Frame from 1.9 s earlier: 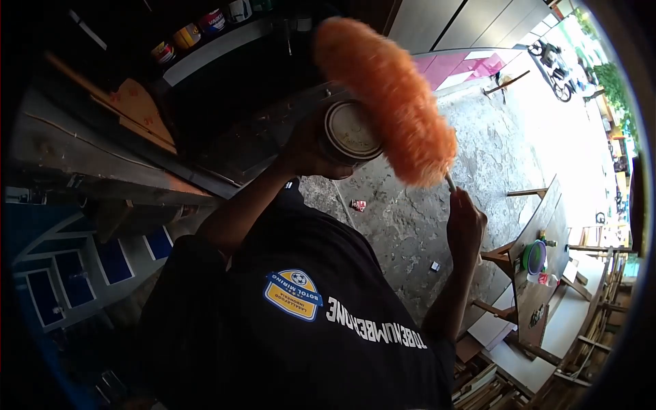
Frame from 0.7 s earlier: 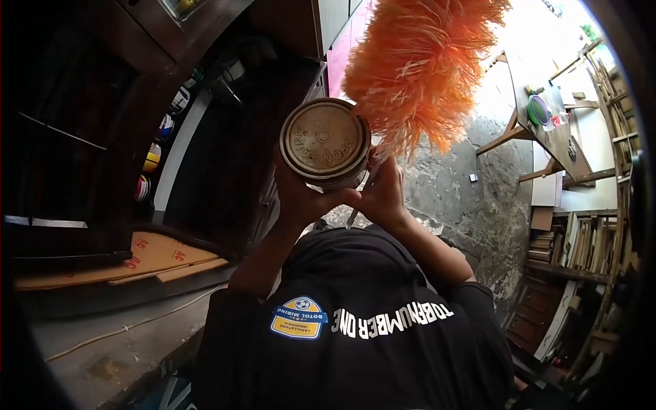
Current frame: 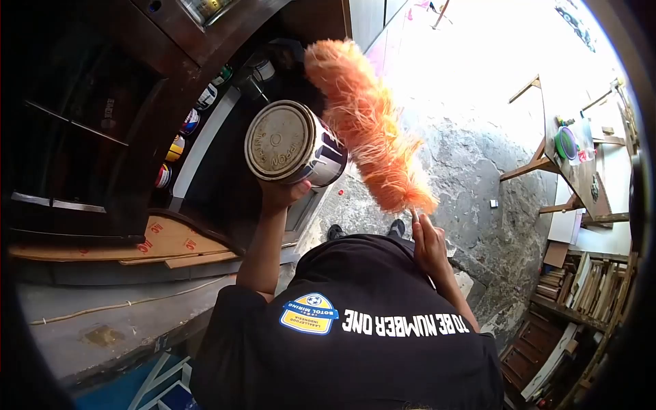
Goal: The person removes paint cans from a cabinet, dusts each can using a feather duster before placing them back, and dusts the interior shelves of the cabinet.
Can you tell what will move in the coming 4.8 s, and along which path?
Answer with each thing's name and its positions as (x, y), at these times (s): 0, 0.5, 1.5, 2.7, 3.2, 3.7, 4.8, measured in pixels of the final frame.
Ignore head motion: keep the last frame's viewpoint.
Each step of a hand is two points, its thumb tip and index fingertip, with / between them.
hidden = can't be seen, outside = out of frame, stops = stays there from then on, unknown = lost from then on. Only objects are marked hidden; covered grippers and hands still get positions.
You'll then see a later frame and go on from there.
orange feather duster: (369, 128) (354, 110) (388, 192) (446, 182) (444, 176) (435, 179) (443, 176)
white-labelled paint can with dull lid: (295, 145) (306, 143) (326, 174) (328, 75) (266, 33) hidden hidden
left hand: (308, 184)/(272, 136) (305, 191)/(282, 131) (330, 222)/(293, 155) (341, 87)/(304, 73) (269, 30)/(242, 38) (228, 63)/(227, 47) (276, 39)/(249, 42)
right hand: (415, 224)/(413, 223) (426, 217)/(426, 220) (436, 217)/(443, 222) (460, 208)/(462, 218) (426, 166)/(430, 168) (456, 205)/(453, 218) (462, 208)/(460, 204)

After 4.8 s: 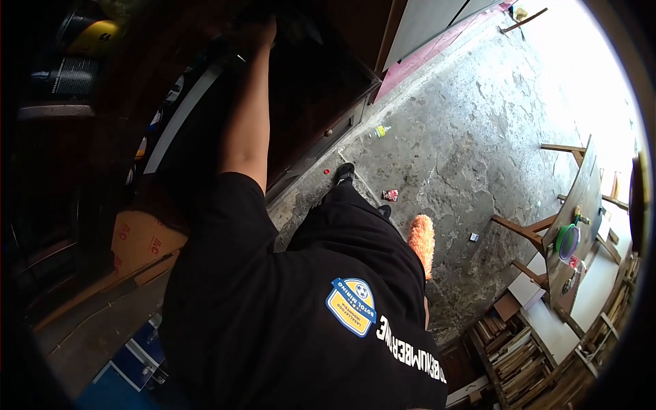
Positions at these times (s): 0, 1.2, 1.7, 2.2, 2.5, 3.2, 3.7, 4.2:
orange feather duster: (421, 244) (424, 140) (392, 270) (459, 308) (371, 315) (405, 283) (379, 295) (343, 303)
shiny silver paint can: hidden (314, 112) (416, 247) (392, 295) (370, 302) (292, 321) (294, 349) (279, 304)
left hand: (275, 16)/(235, 15) (329, 133)/(301, 100) (346, 254)/(385, 248) (389, 308)/(384, 284) (367, 300)/(371, 297) (308, 334)/(292, 310) (301, 359)/(271, 333) (242, 313)/(260, 265)
right hand: (419, 288)/(421, 281) (434, 247)/(436, 237) (425, 332)/(425, 323) (442, 359)/(449, 350) (407, 367)/(412, 359) (385, 341)/(394, 332) (366, 343)/(373, 333) (363, 361)/(366, 353)

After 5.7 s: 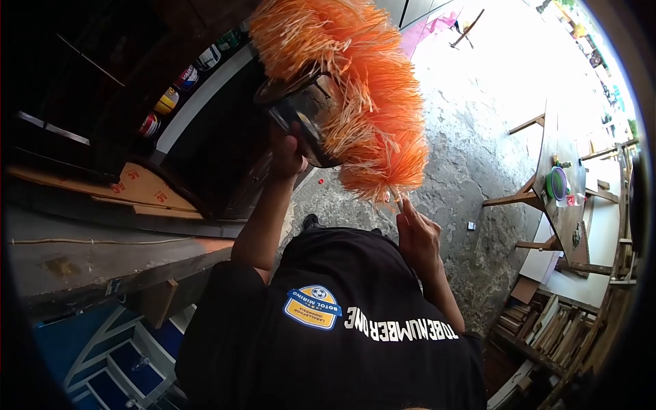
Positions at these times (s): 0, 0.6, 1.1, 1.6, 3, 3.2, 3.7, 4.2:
orange feather duster: (367, 94) (343, 122) (353, 131) (409, 110) (352, 122) (338, 153) (351, 124) (333, 181)
shiny silver paint can: (305, 116) (270, 132) (280, 136) (287, 124) (279, 101) (297, 96) (303, 112) (296, 125)
left hand: (290, 136)/(287, 94) (231, 161)/(259, 111) (227, 150)/(248, 118) (283, 166)/(264, 114) (299, 110)/(249, 89) (315, 115)/(265, 82) (325, 138)/(277, 99) (320, 149)/(267, 118)
right hand: (401, 216)/(402, 194) (404, 225)/(401, 208) (405, 232)/(401, 218) (442, 222)/(441, 207) (389, 211)/(392, 199) (372, 219)/(372, 204) (392, 217)/(388, 204) (378, 228)/(374, 215)

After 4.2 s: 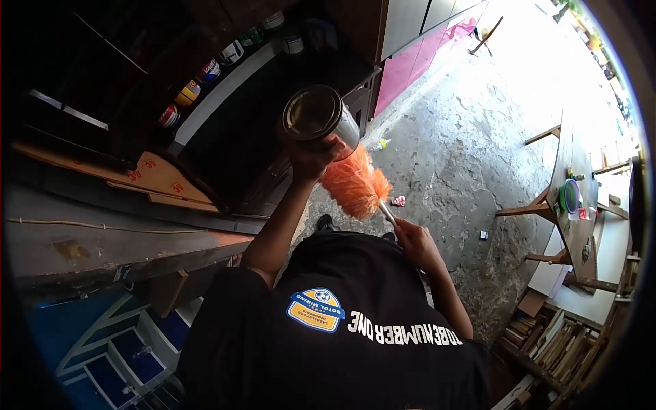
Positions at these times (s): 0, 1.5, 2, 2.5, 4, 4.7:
orange feather duster: (354, 180) (449, 249) (455, 211) (444, 193) (378, 85) (304, 68)
shiny silver paint can: (321, 122) (321, 13) hidden hidden hidden hidden
blue-labelled paint can: (293, 43) hidden hidden hidden (283, 116) (261, 239)
left hand: (344, 147)/(292, 113) (330, 11)/(309, 13) (299, 10)/(286, 12) (287, 27)/(286, 19) (297, 111)/(268, 110) (271, 231)/(239, 238)
right hand: (397, 230)/(392, 216) (440, 253)/(436, 253) (449, 239)/(444, 238) (446, 223)/(440, 224) (421, 122)/(416, 114) (352, 94)/(344, 86)

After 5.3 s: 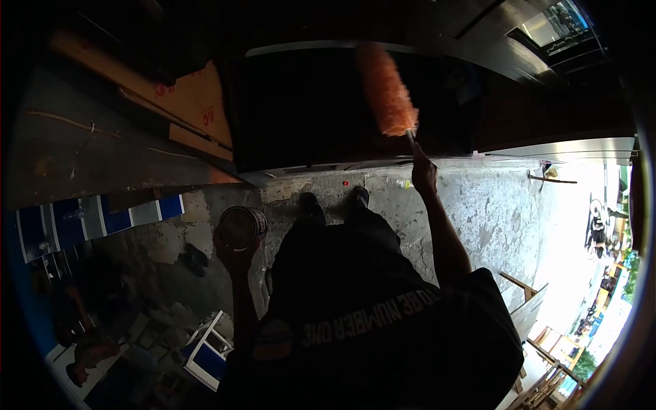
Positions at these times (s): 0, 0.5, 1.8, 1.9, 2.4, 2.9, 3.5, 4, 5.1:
orange feather duster: (387, 92) (387, 98) (381, 86) (389, 86) (335, 86) (288, 77) (274, 90) (275, 79) (300, 108)
blue-labelled paint can: (242, 228) (266, 229) (273, 246) (273, 249) (275, 260) (276, 263) (271, 263) (270, 245) (267, 231)
left hand: (258, 239)/(222, 223) (280, 240)/(248, 224) (290, 253)/(251, 246) (291, 255)/(252, 250) (293, 263)/(254, 264) (297, 267)/(255, 269) (291, 266)/(251, 266) (290, 253)/(249, 245) (286, 243)/(243, 229)
right hand: (415, 159)/(414, 144) (418, 159)/(414, 143) (408, 147)/(403, 135) (402, 146)/(398, 135) (370, 141)/(366, 128) (339, 108)/(330, 96) (334, 115)/(324, 108) (326, 111)/(312, 101) (362, 158)/(348, 145)

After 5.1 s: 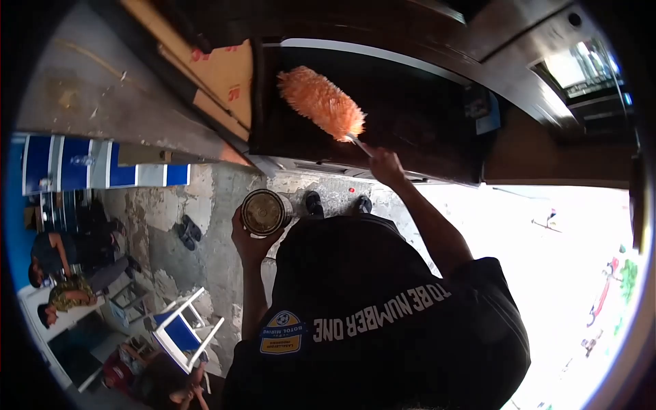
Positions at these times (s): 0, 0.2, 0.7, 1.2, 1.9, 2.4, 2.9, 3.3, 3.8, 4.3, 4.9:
orange feather duster: (323, 105) (306, 135) (454, 157) (460, 216) (463, 241) (395, 160) (462, 183) (490, 176) (461, 151) (433, 184) (412, 169)
blue-labelled paint can: (265, 212) (270, 204) (292, 184) (307, 181) (332, 168) (358, 174) (395, 188) (442, 191) (433, 160) (429, 182) (389, 166)
left hand: (281, 229)/(243, 205) (284, 223)/(250, 193) (293, 205)/(280, 164) (304, 204)/(297, 158) (325, 194)/(324, 142) (356, 203)/(360, 152) (398, 214)/(389, 153) (449, 208)/(424, 151) (461, 185)/(439, 118) (402, 216)/(433, 116) (376, 189)/(403, 112)
right hand: (372, 164)/(362, 149) (369, 174)/(359, 161) (430, 206)/(438, 190) (414, 250)/(429, 243) (428, 273)/(424, 271) (418, 266)/(424, 250) (460, 274)/(466, 260) (451, 272)/(460, 259) (435, 270)/(444, 258) (427, 278)/(432, 265) (407, 272)/(411, 260)

